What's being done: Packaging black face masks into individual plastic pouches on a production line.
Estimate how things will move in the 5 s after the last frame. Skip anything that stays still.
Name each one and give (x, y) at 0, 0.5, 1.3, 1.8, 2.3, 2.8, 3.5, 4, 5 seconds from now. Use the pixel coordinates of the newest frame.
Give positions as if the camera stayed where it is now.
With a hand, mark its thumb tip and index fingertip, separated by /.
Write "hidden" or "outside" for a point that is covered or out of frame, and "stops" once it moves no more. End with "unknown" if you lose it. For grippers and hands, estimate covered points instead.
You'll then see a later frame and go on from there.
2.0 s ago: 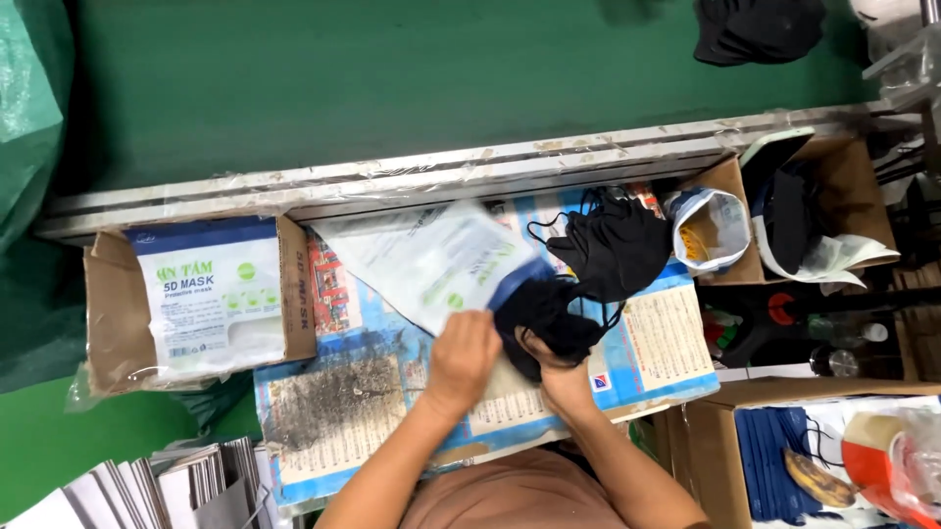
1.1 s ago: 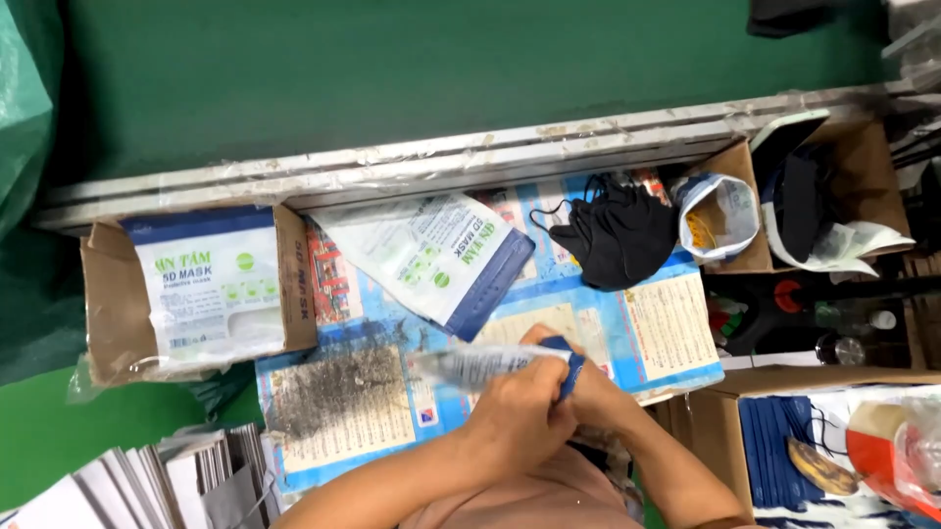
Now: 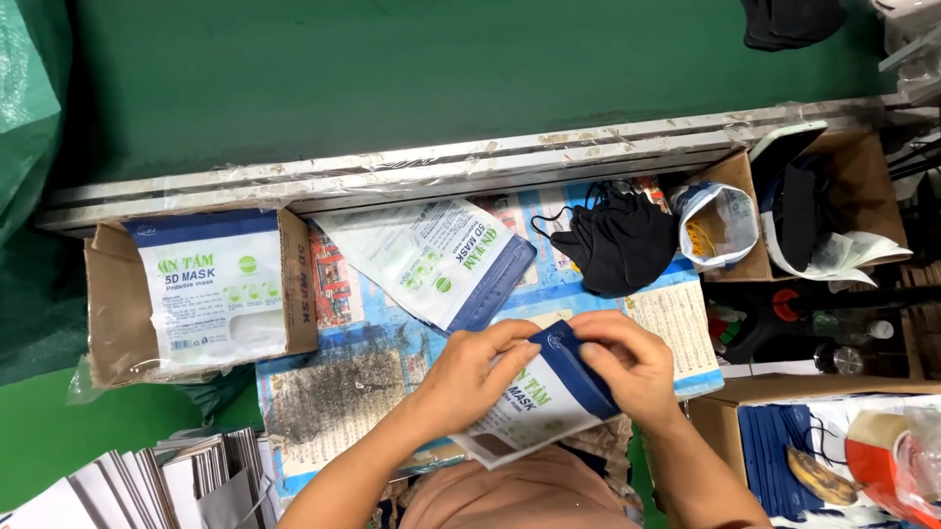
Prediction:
white and blue mask pouch: (532, 397) (543, 385) (534, 394) (505, 385) outside hidden hidden hidden hidden
stack of black face masks: (791, 21) (791, 21) (791, 21) (791, 21) (791, 21) (791, 21) (791, 21) outside (456, 398)
left hand: (536, 351)/(541, 335) (551, 370)/(546, 361) (515, 368)/(507, 354) (487, 389)/(483, 373) (110, 233)/(124, 243) (403, 315)/(396, 307) (415, 311)/(405, 309) (411, 314)/(402, 313) (424, 380)/(427, 323)
right hand: (586, 351)/(581, 337) (560, 384)/(558, 378) (590, 403)/(591, 397) (559, 358)/(557, 347) unknown

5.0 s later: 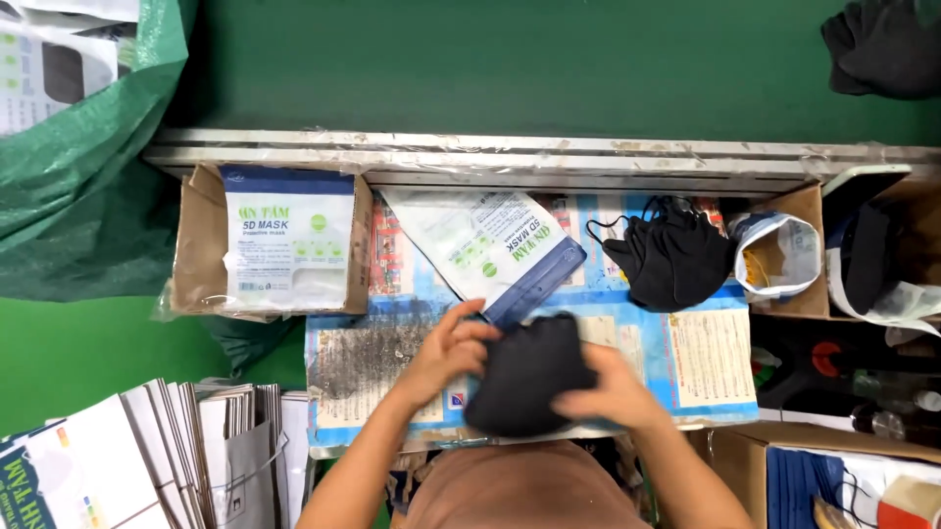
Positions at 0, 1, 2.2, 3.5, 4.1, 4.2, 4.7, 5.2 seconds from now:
stack of black face masks: (529, 376) (556, 414) (600, 285) hidden hidden hidden hidden hidden
white and blue mask pouch: (493, 253) (493, 253) (490, 240) (521, 351) (560, 365) (560, 364) (552, 361) (541, 358)
left hand: (478, 358)/(485, 304) (526, 407)/(552, 378) (530, 290)/(531, 274) (602, 387)/(593, 335) (575, 349)/(573, 340) (574, 348)/(573, 338) (554, 337)/(545, 333) (549, 341)/(540, 334)
right hand: (550, 399)/(546, 347) (551, 382)/(535, 348) (565, 311)/(563, 294) (565, 389)/(565, 347) (586, 355)/(584, 346) (582, 355)/(581, 347) (588, 368)/(590, 361) (595, 371)/(600, 368)

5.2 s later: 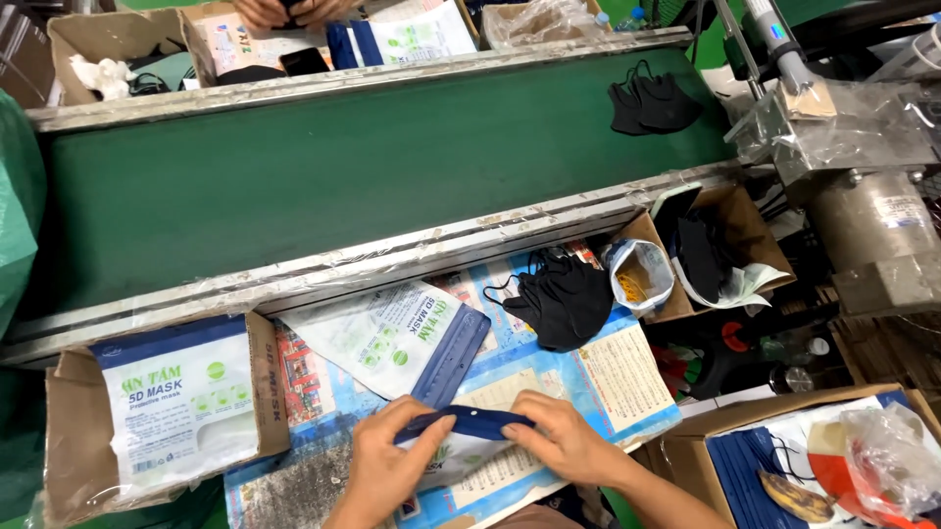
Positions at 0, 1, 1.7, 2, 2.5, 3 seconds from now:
white and blue mask pouch: (459, 444) (352, 384) hidden hidden hidden hidden
left hand: (454, 426)/(445, 422) (286, 356)/(283, 343) (370, 386)/(368, 382) (364, 387)/(360, 383) (374, 392)/(369, 391) (371, 395)/(361, 389)

